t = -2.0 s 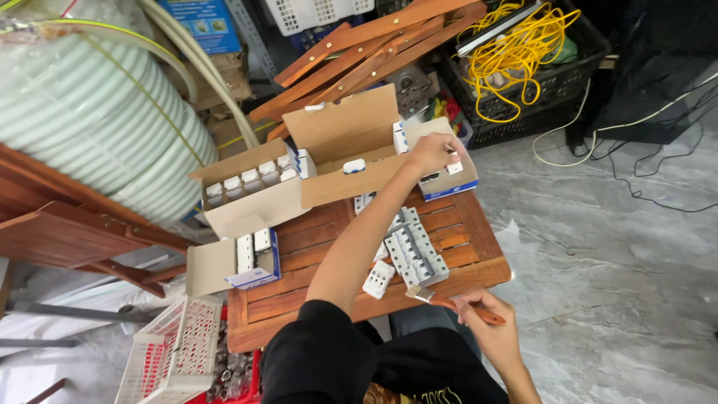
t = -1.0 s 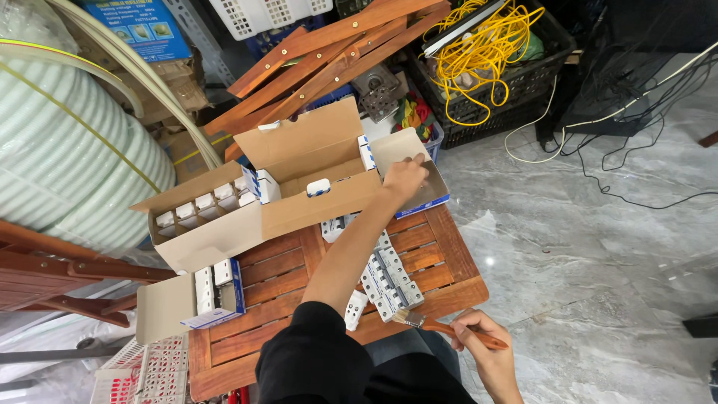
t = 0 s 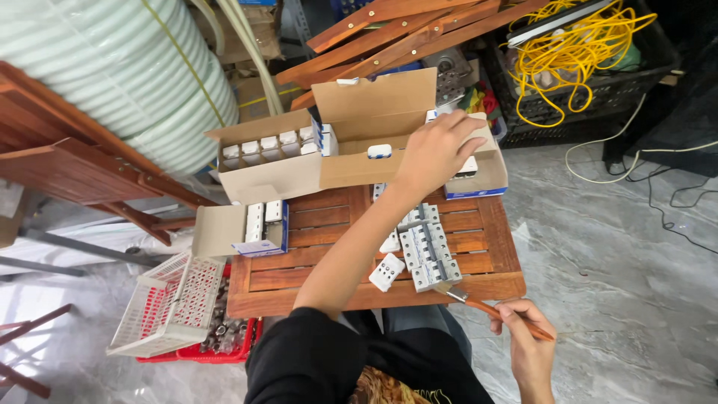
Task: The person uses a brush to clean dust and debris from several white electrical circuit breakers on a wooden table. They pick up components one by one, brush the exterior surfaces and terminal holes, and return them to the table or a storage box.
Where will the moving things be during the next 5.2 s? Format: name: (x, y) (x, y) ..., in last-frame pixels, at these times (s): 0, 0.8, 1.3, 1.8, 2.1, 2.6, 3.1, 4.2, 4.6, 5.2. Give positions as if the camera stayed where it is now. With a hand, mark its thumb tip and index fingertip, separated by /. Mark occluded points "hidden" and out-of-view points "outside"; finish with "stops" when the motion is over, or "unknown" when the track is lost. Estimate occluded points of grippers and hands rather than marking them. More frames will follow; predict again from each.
paintbrush with orange wooden handle: (489, 310) (471, 321) (392, 319) (389, 330) (375, 341) (380, 346) (402, 332) (382, 335) (412, 323) (406, 292)
small white and black circuit breaker: hidden (363, 237) (339, 275) (341, 274) (340, 272) (337, 273) (337, 285) (337, 272) (339, 274) (343, 282)
left hand: (481, 139)/(482, 127) (363, 238)/(359, 227) (336, 284)/(338, 259) (334, 280)/(339, 259) (332, 277)/(338, 258) (330, 276)/(338, 258) (330, 292)/(348, 266) (335, 280)/(332, 261) (328, 278)/(338, 254) (344, 295)/(344, 268)
right hand: (503, 307)/(500, 311) (483, 317)/(479, 323) (392, 326)/(395, 322) (389, 330)/(394, 336) (375, 340)/(380, 349) (378, 342)/(385, 354) (408, 324)/(406, 334) (379, 336)/(382, 339) (411, 322)/(408, 317) (412, 295)/(412, 292)

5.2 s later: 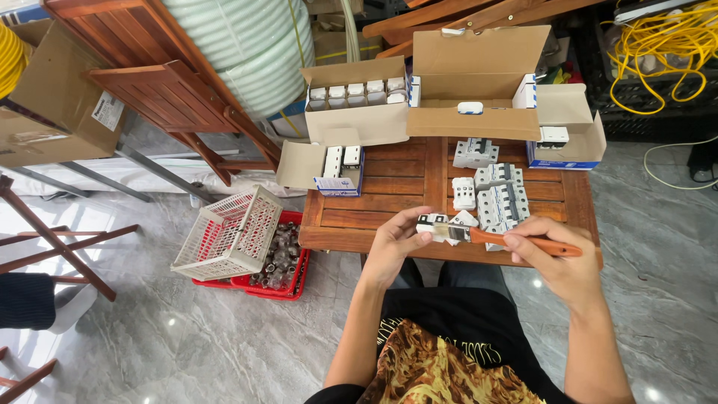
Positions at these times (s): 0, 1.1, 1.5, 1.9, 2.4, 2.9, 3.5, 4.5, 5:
paintbrush with orange wooden handle: (503, 239) (492, 239) (491, 244) (484, 235) (490, 242) (489, 243) (494, 228) (480, 245) (514, 231)
left hand: (432, 236)/(432, 212) (426, 220)/(424, 201) (425, 218)/(425, 202) (429, 221)/(427, 203) (427, 219)/(426, 202) (425, 216)/(424, 199) (416, 215)/(428, 203) (422, 217)/(428, 204) (418, 218)/(420, 200)
right hand: (509, 242)/(508, 240) (491, 237)/(491, 239) (488, 240)/(488, 242) (484, 235)/(483, 236) (487, 239)/(487, 242) (486, 240)/(486, 245) (501, 221)/(498, 224) (480, 238)/(482, 245) (521, 223)/(518, 229)

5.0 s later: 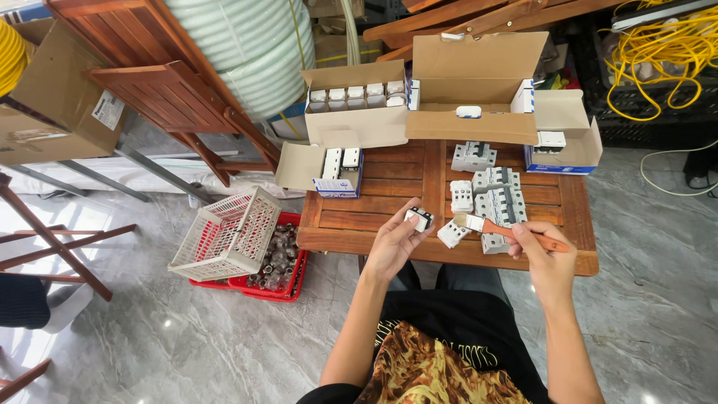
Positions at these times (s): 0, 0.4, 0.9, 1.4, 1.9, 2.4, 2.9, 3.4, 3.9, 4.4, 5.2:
paintbrush with orange wooden handle: (509, 232) (505, 235) (501, 226) (494, 234) (489, 234) (490, 232) (492, 234) (486, 241) (488, 232) (497, 227) (497, 222)
left hand: (415, 219)/(417, 201) (413, 218)/(407, 197) (427, 229)/(423, 207) (419, 223)/(420, 210) (420, 221)/(422, 208) (421, 222)/(423, 208) (419, 218)/(422, 206) (417, 220)/(420, 207) (421, 224)/(424, 212) (420, 224)/(424, 212) (424, 232)/(418, 208)
right hand: (516, 224)/(513, 230) (511, 228)/(510, 233) (506, 218)/(506, 223) (496, 226)/(497, 234) (492, 227)/(490, 235) (494, 225)/(491, 233) (496, 226)/(494, 234) (489, 232)/(486, 240) (488, 224)/(487, 232) (500, 217)/(498, 225) (493, 225)/(495, 221)

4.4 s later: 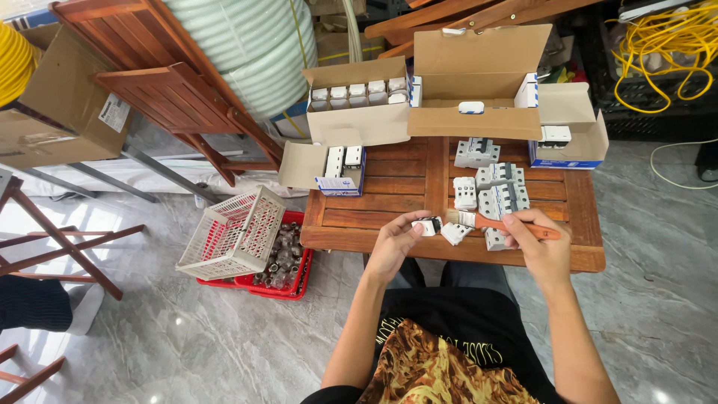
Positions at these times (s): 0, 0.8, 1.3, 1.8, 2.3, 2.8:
paintbrush with orange wooden handle: (501, 226) (501, 220) (467, 243) (469, 252) (477, 255) (480, 254)
left hand: (423, 223)/(427, 210) (427, 231)/(422, 207) (419, 219)/(423, 204) (416, 217)/(419, 202) (414, 215)/(419, 200) (411, 213)/(422, 201)
right hand: (505, 215)/(503, 224) (497, 223)/(499, 219) (466, 254)/(463, 252) (466, 261)/(464, 261) (474, 262)/(472, 262) (477, 258)/(474, 259)

